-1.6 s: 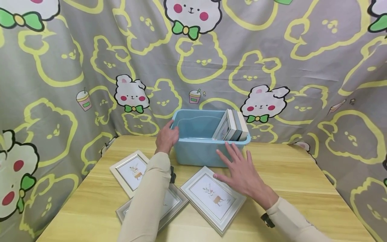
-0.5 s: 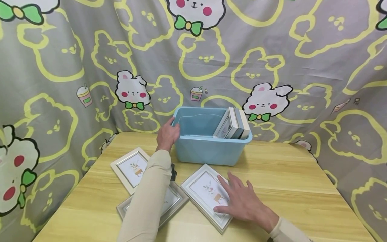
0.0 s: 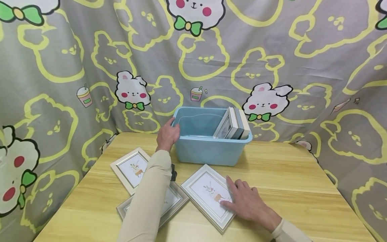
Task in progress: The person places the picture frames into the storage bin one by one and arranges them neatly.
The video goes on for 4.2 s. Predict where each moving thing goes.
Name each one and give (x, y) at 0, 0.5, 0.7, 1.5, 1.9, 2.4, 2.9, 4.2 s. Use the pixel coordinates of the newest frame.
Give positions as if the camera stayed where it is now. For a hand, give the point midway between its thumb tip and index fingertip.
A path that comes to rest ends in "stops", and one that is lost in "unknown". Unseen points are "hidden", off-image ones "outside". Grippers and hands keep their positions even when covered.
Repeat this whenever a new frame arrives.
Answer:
white picture frame with plant print: (212, 196) (212, 196) (212, 196) (213, 195) (218, 194) (218, 193) (219, 193) (230, 198)
right hand: (224, 191) (228, 192) (231, 191) (235, 190) (239, 184) (240, 188) (242, 191) (245, 181)

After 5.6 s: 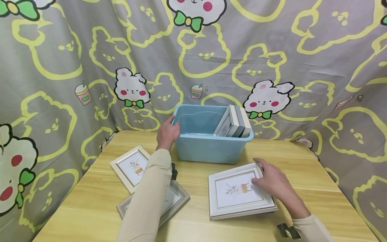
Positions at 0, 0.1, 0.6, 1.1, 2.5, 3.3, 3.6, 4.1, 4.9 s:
white picture frame with plant print: (240, 190) (241, 190) (244, 187) (246, 187) (257, 179) (267, 153) (269, 145) (270, 127) (252, 110)
right hand: (255, 171) (256, 170) (258, 168) (259, 166) (259, 152) (272, 125) (273, 114) (277, 96) (260, 79)

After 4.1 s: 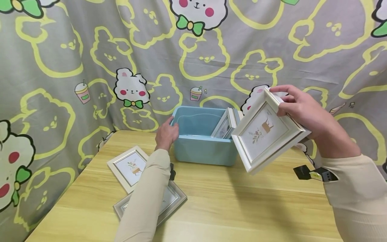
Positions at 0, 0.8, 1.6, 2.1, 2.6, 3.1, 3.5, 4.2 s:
white picture frame with plant print: (267, 130) (250, 113) (239, 108) (237, 106) (236, 109) (234, 112) (231, 113) (226, 115)
right hand: (275, 100) (259, 83) (250, 81) (248, 78) (245, 84) (242, 89) (239, 90) (236, 93)

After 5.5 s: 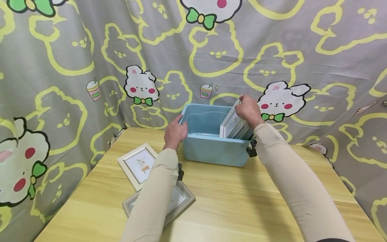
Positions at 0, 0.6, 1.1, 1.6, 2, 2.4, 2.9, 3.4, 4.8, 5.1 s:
white picture frame with plant print: (233, 122) (231, 123) (228, 125) (227, 126) (226, 126) (226, 126) stops
right hand: (241, 101) (239, 104) (237, 107) (236, 112) (235, 116) (232, 114) (232, 116) (230, 117) (253, 132) (253, 133)

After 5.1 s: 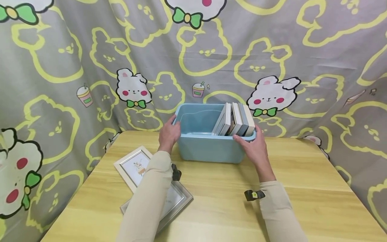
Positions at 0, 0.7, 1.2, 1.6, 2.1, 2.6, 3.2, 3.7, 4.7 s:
left hand: (176, 117) (175, 121) (169, 128) (169, 139) (175, 162) (181, 181) (182, 200) stops

